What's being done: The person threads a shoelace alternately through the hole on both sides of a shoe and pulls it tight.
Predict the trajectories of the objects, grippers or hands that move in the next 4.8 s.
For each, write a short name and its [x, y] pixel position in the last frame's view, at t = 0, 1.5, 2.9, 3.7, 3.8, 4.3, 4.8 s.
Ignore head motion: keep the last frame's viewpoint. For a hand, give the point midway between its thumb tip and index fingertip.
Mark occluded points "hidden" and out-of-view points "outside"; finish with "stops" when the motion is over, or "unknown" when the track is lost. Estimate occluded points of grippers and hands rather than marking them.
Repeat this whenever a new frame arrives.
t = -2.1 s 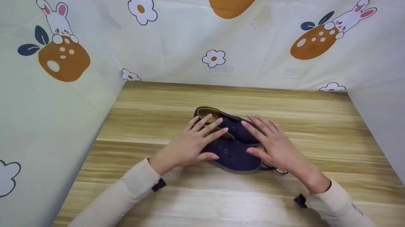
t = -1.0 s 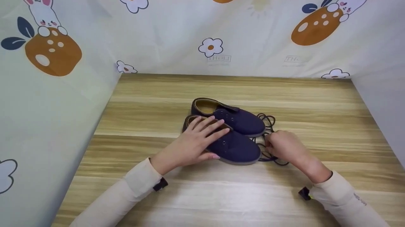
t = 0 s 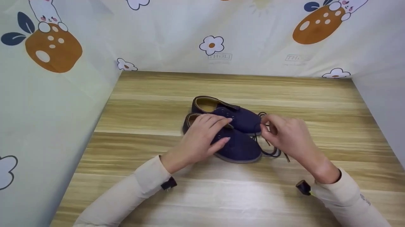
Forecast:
dark shoelace: [270, 146] [268, 152] [233, 168] stops
left hand: [228, 131] [214, 135] [217, 145] [216, 148] [217, 149] [217, 147] [220, 145]
right hand: [261, 127] [268, 117] [222, 143] [227, 137] [226, 138] stops

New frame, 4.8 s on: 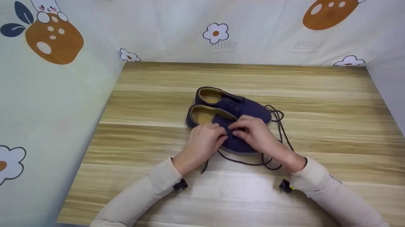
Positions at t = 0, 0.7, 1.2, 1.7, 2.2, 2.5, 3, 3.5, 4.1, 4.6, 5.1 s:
left hand: [224, 138] [225, 132] [228, 115] [232, 109] [227, 124] [225, 126] [228, 123] [230, 121] [234, 114] [236, 106] [223, 105]
right hand: [228, 132] [234, 127] [242, 111] [243, 107] [235, 118] [234, 119] [233, 118] [233, 118] [248, 104] [235, 115] [246, 106]

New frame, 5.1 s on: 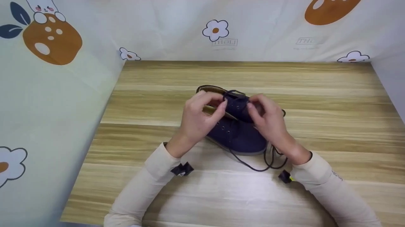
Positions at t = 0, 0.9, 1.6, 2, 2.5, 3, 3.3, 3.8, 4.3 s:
dark shoelace: [244, 161] [249, 121] [244, 110] [242, 113] [241, 114] [246, 126] [268, 163] [231, 131] [230, 128]
left hand: [223, 103] [222, 124] [225, 125] [231, 125] [217, 123] [217, 123] [218, 123] [219, 125] [216, 119]
right hand: [246, 105] [250, 99] [261, 91] [246, 98] [246, 103] [240, 109] [242, 126] [223, 125] [225, 121]

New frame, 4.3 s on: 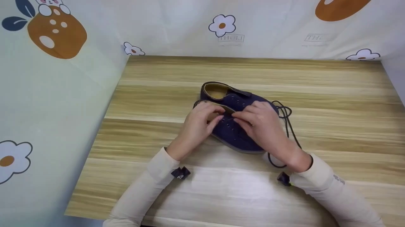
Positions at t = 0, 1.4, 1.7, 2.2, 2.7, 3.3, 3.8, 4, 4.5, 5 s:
dark shoelace: [236, 126] [227, 123] [226, 123] [226, 123] [230, 124] [230, 125] [237, 111] [239, 102] [256, 94] [255, 96]
left hand: [222, 116] [224, 120] [224, 120] [224, 121] [221, 125] stops
right hand: [231, 119] [227, 126] [223, 130] [225, 126] [228, 122] [225, 127] [240, 92] [257, 71] [314, 38] [276, 62]

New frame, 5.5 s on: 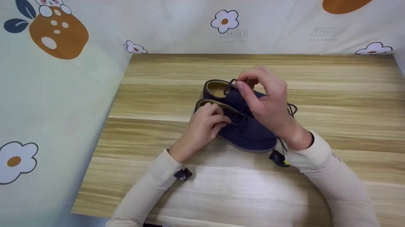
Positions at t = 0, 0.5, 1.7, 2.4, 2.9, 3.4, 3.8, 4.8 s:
dark shoelace: [241, 111] [232, 119] [236, 123] [240, 127] [252, 136] [262, 138] [268, 139] [239, 134]
left hand: [226, 124] [226, 128] [230, 136] [232, 131] [238, 136] [264, 165] [270, 162] [237, 109]
right hand: [235, 82] [215, 102] [224, 102] [255, 116] [282, 138] [284, 132] [280, 130] [267, 125]

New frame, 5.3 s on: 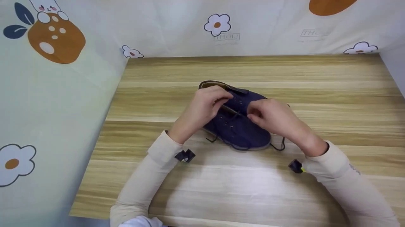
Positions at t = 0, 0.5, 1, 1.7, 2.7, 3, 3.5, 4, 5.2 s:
dark shoelace: [230, 139] [228, 140] [227, 140] [226, 143] [226, 143] [226, 142] [225, 141] [225, 142] [225, 121]
left hand: [229, 99] [232, 99] [233, 100] [237, 110] [235, 105] [235, 106] [233, 107] [230, 111] [223, 114]
right hand: [246, 118] [241, 111] [240, 113] [237, 117] [234, 117] [235, 114] stops

